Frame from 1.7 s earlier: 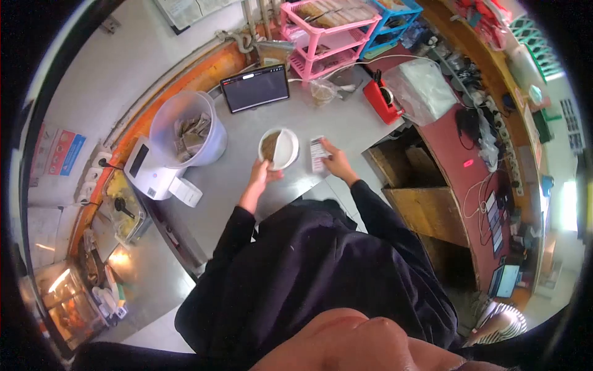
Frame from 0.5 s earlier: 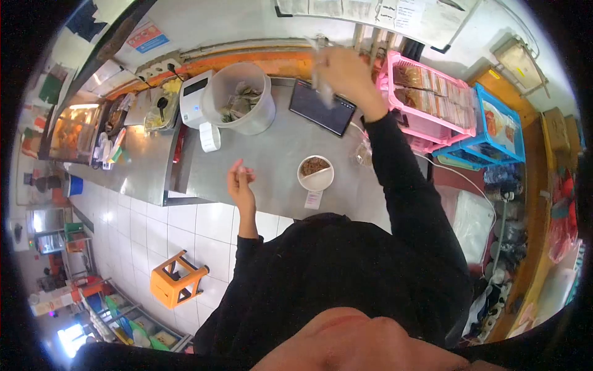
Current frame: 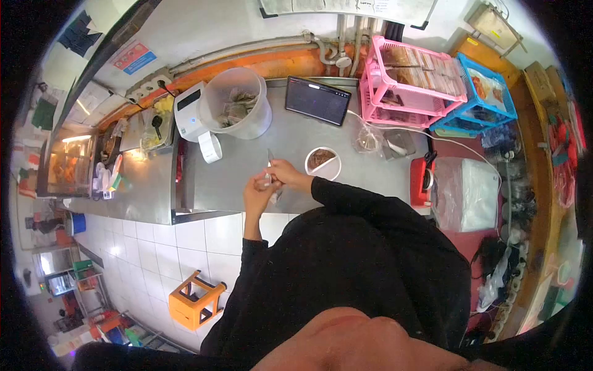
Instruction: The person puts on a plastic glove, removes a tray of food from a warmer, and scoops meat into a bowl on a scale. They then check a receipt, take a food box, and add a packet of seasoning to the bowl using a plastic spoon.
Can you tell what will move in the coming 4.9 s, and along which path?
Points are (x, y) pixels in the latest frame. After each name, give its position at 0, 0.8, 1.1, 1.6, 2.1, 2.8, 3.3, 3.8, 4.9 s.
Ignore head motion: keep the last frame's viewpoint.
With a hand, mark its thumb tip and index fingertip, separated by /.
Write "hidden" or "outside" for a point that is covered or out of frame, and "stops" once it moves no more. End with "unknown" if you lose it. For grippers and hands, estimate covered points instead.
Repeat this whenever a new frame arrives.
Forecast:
clear pouch of golden seasoning: (272, 176) (269, 185) (268, 183) (266, 188) (249, 170) (418, 163) (423, 175) (428, 180) (435, 175)
long white plastic utensil: hidden hidden hidden hidden hidden hidden (511, 153) (511, 158) (527, 197)
left hand: (275, 179)/(266, 172) (265, 185)/(269, 187) (263, 182)/(263, 188) (261, 186)/(255, 191) (235, 199)/(254, 177) (394, 146)/(405, 137) (400, 156)/(426, 149) (410, 157)/(421, 153) (409, 155)/(426, 149)
right hand: (263, 164)/(268, 169) (265, 181)/(271, 188) (268, 181)/(272, 184) (271, 175)/(274, 163) (282, 160)/(265, 150) (514, 159)/(515, 152) (511, 153)/(512, 151) (515, 157)/(515, 151) (557, 224)/(556, 216)

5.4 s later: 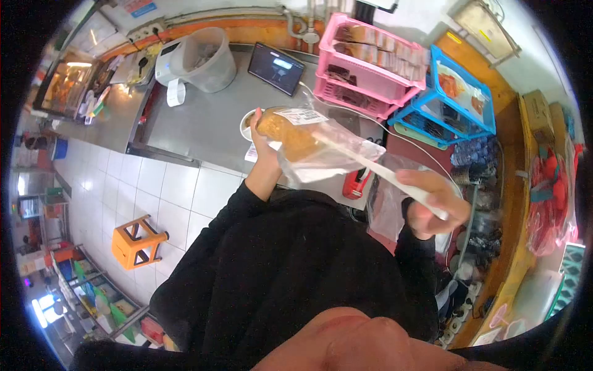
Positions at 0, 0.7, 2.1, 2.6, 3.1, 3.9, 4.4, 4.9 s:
clear pouch of golden seasoning: (310, 142) (250, 123) (185, 122) (183, 122) (182, 124) (185, 123) (196, 124) (187, 127)
long white plastic utensil: (378, 170) (269, 123) (210, 110) (187, 124) (201, 118) (230, 114) (255, 114) (266, 115)
left hand: (256, 106)/(284, 107) (190, 108)/(216, 94) (146, 121)/(162, 105) (144, 121)/(160, 107) (144, 124)/(160, 108) (150, 127)/(163, 116) (161, 126)/(175, 115) (155, 133)/(167, 123)
right hand: (415, 211)/(431, 195) (300, 130)/(306, 123) (232, 86)/(231, 87) (202, 104)/(205, 105) (222, 95)/(224, 96) (256, 98)/(255, 98) (283, 104)/(282, 105) (288, 105)/(289, 106)

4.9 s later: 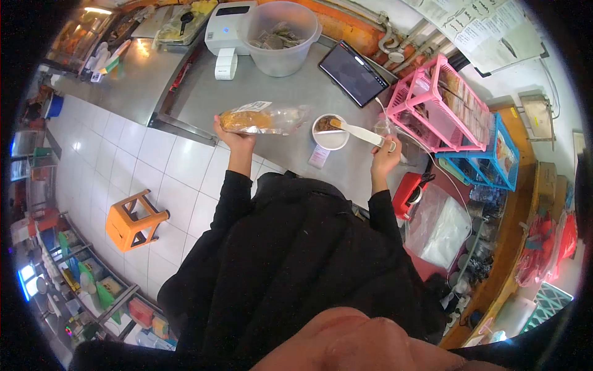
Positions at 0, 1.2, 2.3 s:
clear pouch of golden seasoning: (263, 119) (259, 123) (334, 140)
long white plastic utensil: (362, 134) hidden (498, 225)
left hand: (216, 115)/(234, 106) (211, 122)/(229, 108) (303, 134)/(316, 124)
right hand: (391, 134)/(388, 133) (349, 141)/(349, 137) (500, 247)/(498, 246)

